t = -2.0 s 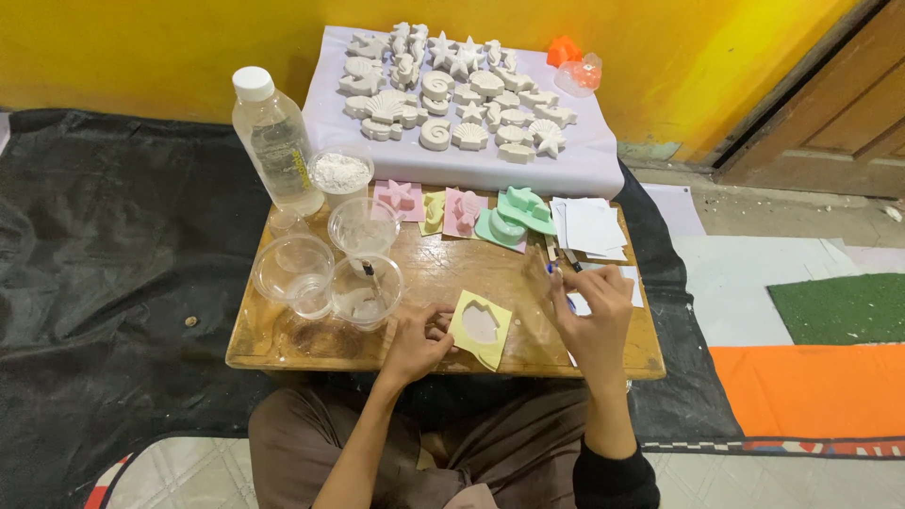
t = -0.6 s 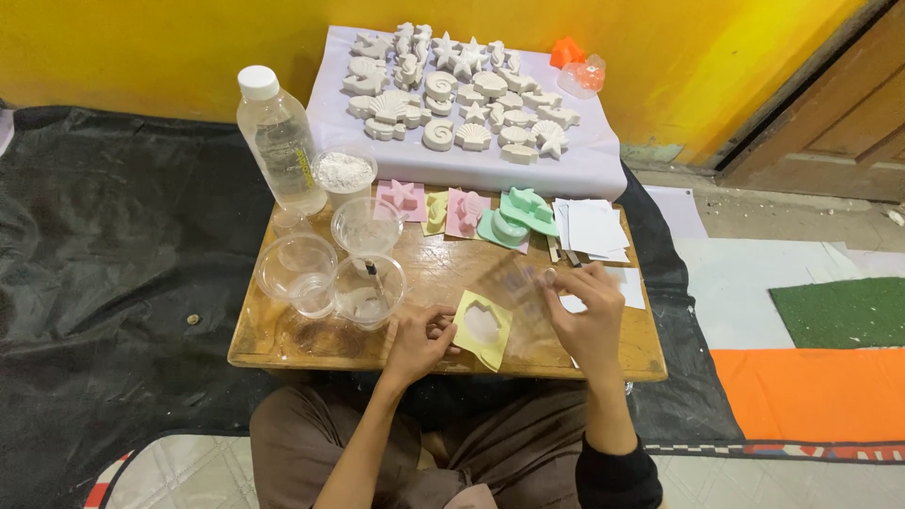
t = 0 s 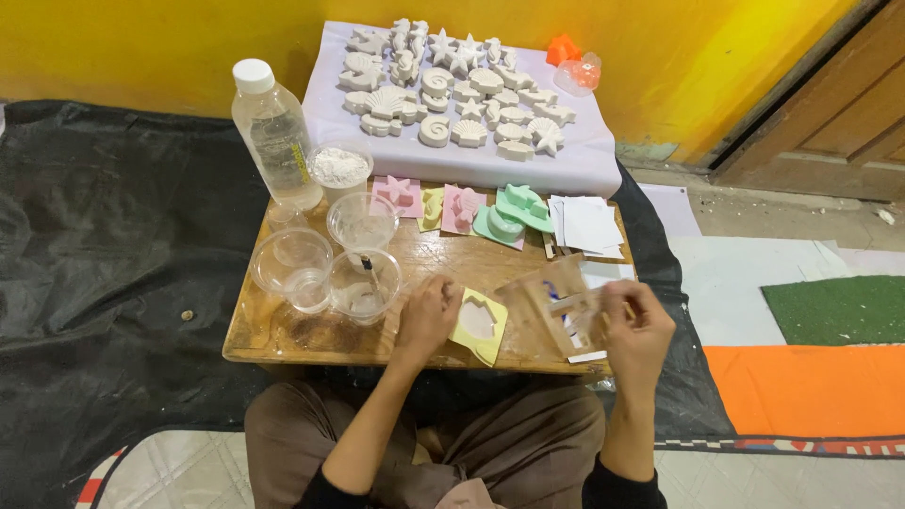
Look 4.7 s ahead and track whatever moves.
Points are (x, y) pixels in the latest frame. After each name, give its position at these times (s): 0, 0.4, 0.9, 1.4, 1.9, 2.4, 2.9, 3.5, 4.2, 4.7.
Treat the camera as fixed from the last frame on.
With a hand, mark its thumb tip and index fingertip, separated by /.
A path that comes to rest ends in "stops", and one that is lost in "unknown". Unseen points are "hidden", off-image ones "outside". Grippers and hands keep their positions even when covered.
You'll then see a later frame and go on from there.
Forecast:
popsicle-stick hand fan: (557, 308) (589, 339) (554, 317) (492, 312) (521, 279) (511, 301) (543, 298) (515, 314) (506, 307) (535, 287)
left hand: (463, 293)/(453, 288) (452, 297)/(449, 295) (453, 333)/(449, 333) (457, 335)/(454, 334) (455, 341)/(453, 337) (458, 329)/(453, 332) (447, 306)/(439, 293) (449, 307)/(450, 300) (456, 341)/(457, 320) (459, 341)/(462, 319)
right hand: (603, 287)/(600, 293) (632, 320)/(623, 315) (589, 312)/(587, 305) (517, 300)/(531, 307) (534, 282)/(530, 287) (534, 287)/(541, 305) (567, 285)/(575, 302) (545, 298)/(553, 314) (535, 295)/(539, 312) (544, 298)/(543, 310)

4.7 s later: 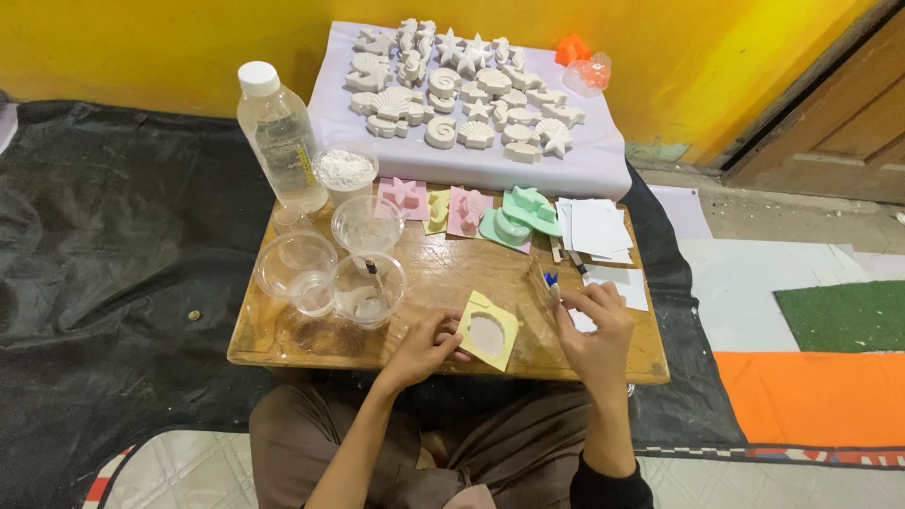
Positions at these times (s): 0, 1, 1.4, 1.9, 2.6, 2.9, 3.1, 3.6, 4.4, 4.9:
popsicle-stick hand fan: (546, 287) (506, 323) (503, 321) (528, 291) (523, 305) (564, 299) (592, 289) (583, 291) (561, 282) (591, 280)
left hand: (468, 341)/(472, 319) (462, 337)/(469, 316) (467, 339)/(469, 318) (466, 336)/(468, 320) (464, 335)/(469, 320) (461, 334)/(466, 321) (463, 335)/(467, 321) (464, 334)/(467, 320) (578, 387)/(602, 332) (585, 394)/(592, 357)
right hand: (554, 299)/(553, 311) (543, 300)/(551, 315) (530, 305)/(544, 320) (533, 299)/(539, 316) (536, 297)/(546, 309) (605, 292)/(610, 298) (642, 289)/(641, 273) (648, 296)/(650, 281) (611, 334)/(623, 332) (615, 346)/(620, 362)

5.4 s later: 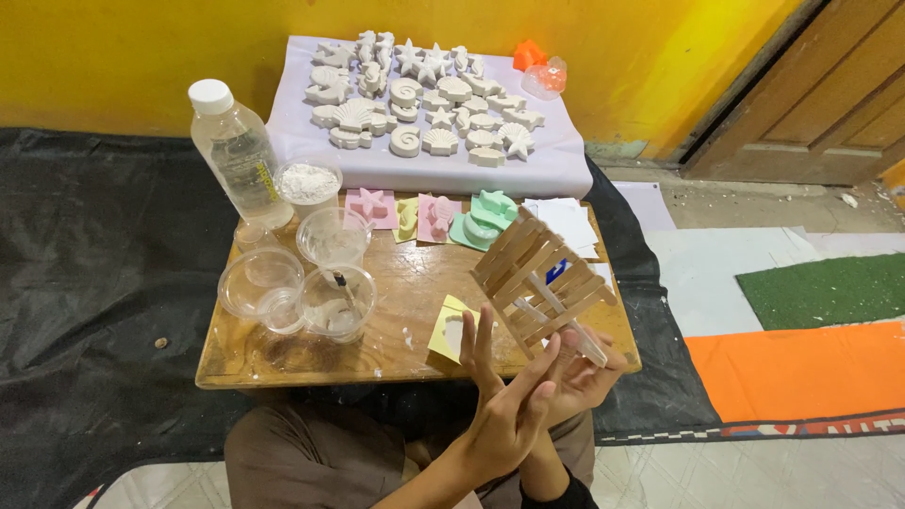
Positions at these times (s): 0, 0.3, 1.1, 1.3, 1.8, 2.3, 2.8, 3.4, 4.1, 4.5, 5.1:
popsicle-stick hand fan: (540, 280) (524, 279) (528, 278) (558, 263) (526, 277) (512, 281) (509, 282) (522, 297) (475, 329) (517, 291) (519, 288)
left hand: (545, 381)/(556, 338) (553, 374)/(549, 330) (538, 384)/(547, 334) (532, 368)/(518, 373) (536, 322)/(513, 320) (506, 299)/(507, 305) (502, 303)/(506, 290) (416, 324)/(417, 323) (416, 323)/(410, 344) (396, 340)/(406, 297) (415, 330)/(419, 315)
right hand: (584, 343)/(583, 353) (582, 340)/(577, 361) (582, 340)/(572, 366) (582, 314)/(593, 327) (528, 337)/(547, 355) (513, 337)/(526, 345) (540, 327)/(532, 349) (519, 297)/(520, 300) (501, 307)/(507, 313) (517, 302)/(523, 313) (523, 298)/(524, 300)

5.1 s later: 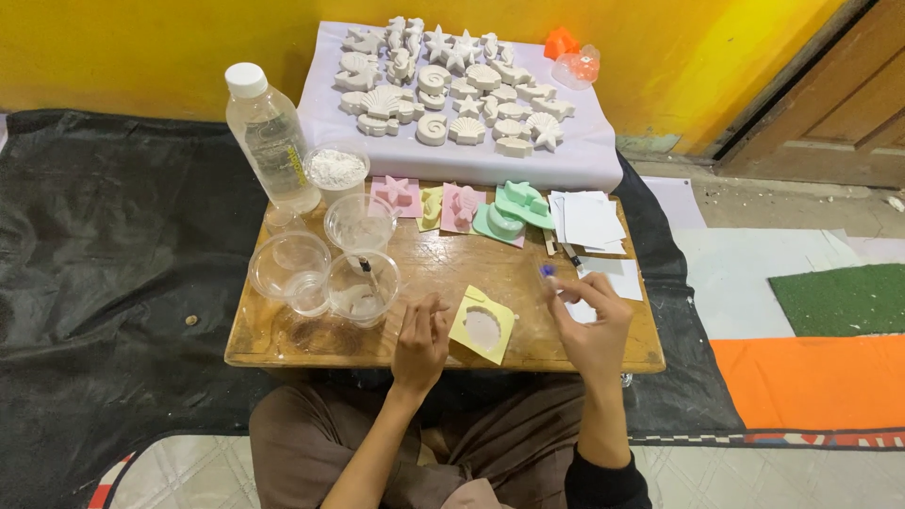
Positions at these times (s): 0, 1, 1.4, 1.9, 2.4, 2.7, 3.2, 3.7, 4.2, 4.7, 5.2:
popsicle-stick hand fan: (544, 277) (529, 289) (505, 312) (527, 284) (518, 307) (527, 289) (522, 291) (525, 283) (530, 311) (523, 321) (525, 296)
left hand: (437, 316)/(441, 301) (435, 320)/(443, 299) (432, 319)/(444, 311) (431, 319)/(442, 303) (431, 319)/(441, 300) (431, 319)/(441, 298) (431, 319)/(441, 297) (433, 319)/(441, 299) (466, 297)/(457, 282) (460, 300)/(455, 290) (449, 327)/(439, 311)
right hand: (548, 287)/(550, 289) (547, 289)/(548, 301) (539, 296)/(546, 311) (547, 291)/(548, 302) (537, 297)/(546, 314) (550, 292)/(547, 302) (544, 295)/(544, 310) (547, 286)/(547, 300) (560, 305)/(565, 321) (560, 306)/(570, 322) (560, 288)/(561, 300)

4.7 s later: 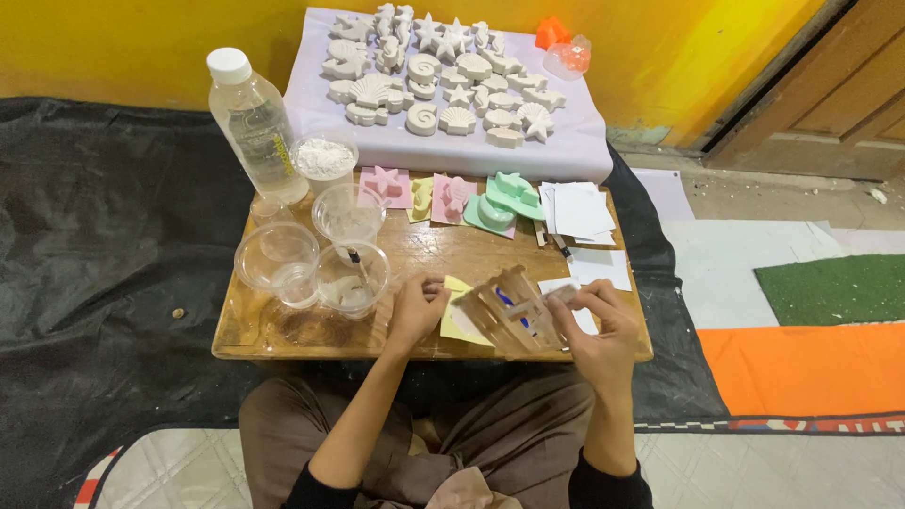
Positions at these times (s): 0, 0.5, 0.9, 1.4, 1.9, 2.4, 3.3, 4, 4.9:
popsicle-stick hand fan: (511, 312) (513, 287) (513, 289) (543, 271) (541, 270) (510, 296) (547, 282) (545, 280) (538, 275)
left hand: (449, 292)/(444, 282) (438, 319)/(428, 302) (444, 327)/(435, 319) (442, 325)/(433, 317) (446, 321)/(442, 314) (444, 324)/(441, 318) (444, 313)/(444, 304) (432, 315)/(426, 310) (440, 312)/(438, 302)
right hand: (548, 297)/(558, 312) (548, 279)/(548, 291) (543, 275)/(551, 292) (547, 269)/(546, 285) (548, 271)/(549, 287) (537, 284)/(543, 298) (572, 276)/(575, 287) (568, 272)/(571, 289) (542, 284)/(548, 300)

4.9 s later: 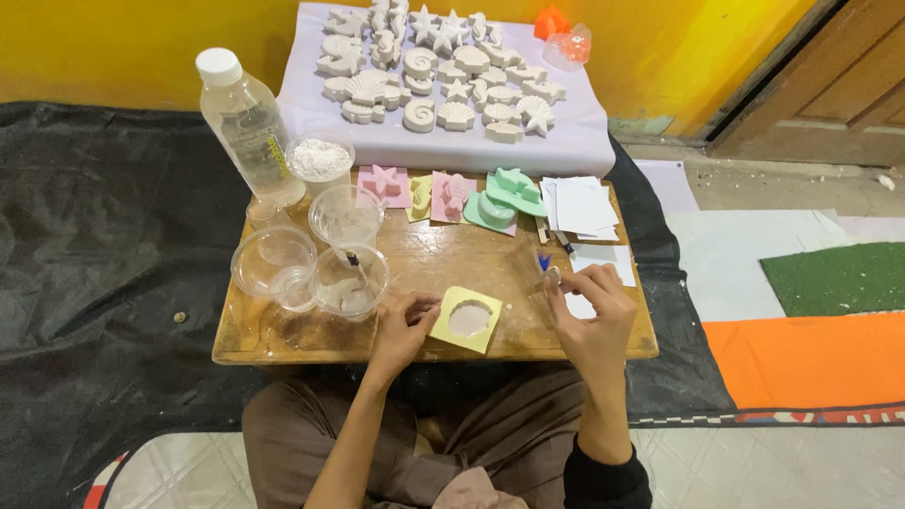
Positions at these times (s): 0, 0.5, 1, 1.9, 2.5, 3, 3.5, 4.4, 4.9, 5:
popsicle-stick hand fan: (540, 270) (499, 302) (517, 276) (538, 267) (532, 273) (526, 270) (498, 308) (549, 268) (504, 297) (522, 282)
right hand: (544, 279)/(551, 296) (536, 283)/(546, 299) (549, 278)/(547, 288) (544, 274)/(544, 289) (547, 271)/(549, 287) (539, 272)/(539, 289) (530, 288)/(542, 300) (553, 277)/(554, 272) (542, 284)/(549, 301) (544, 275)/(550, 287)

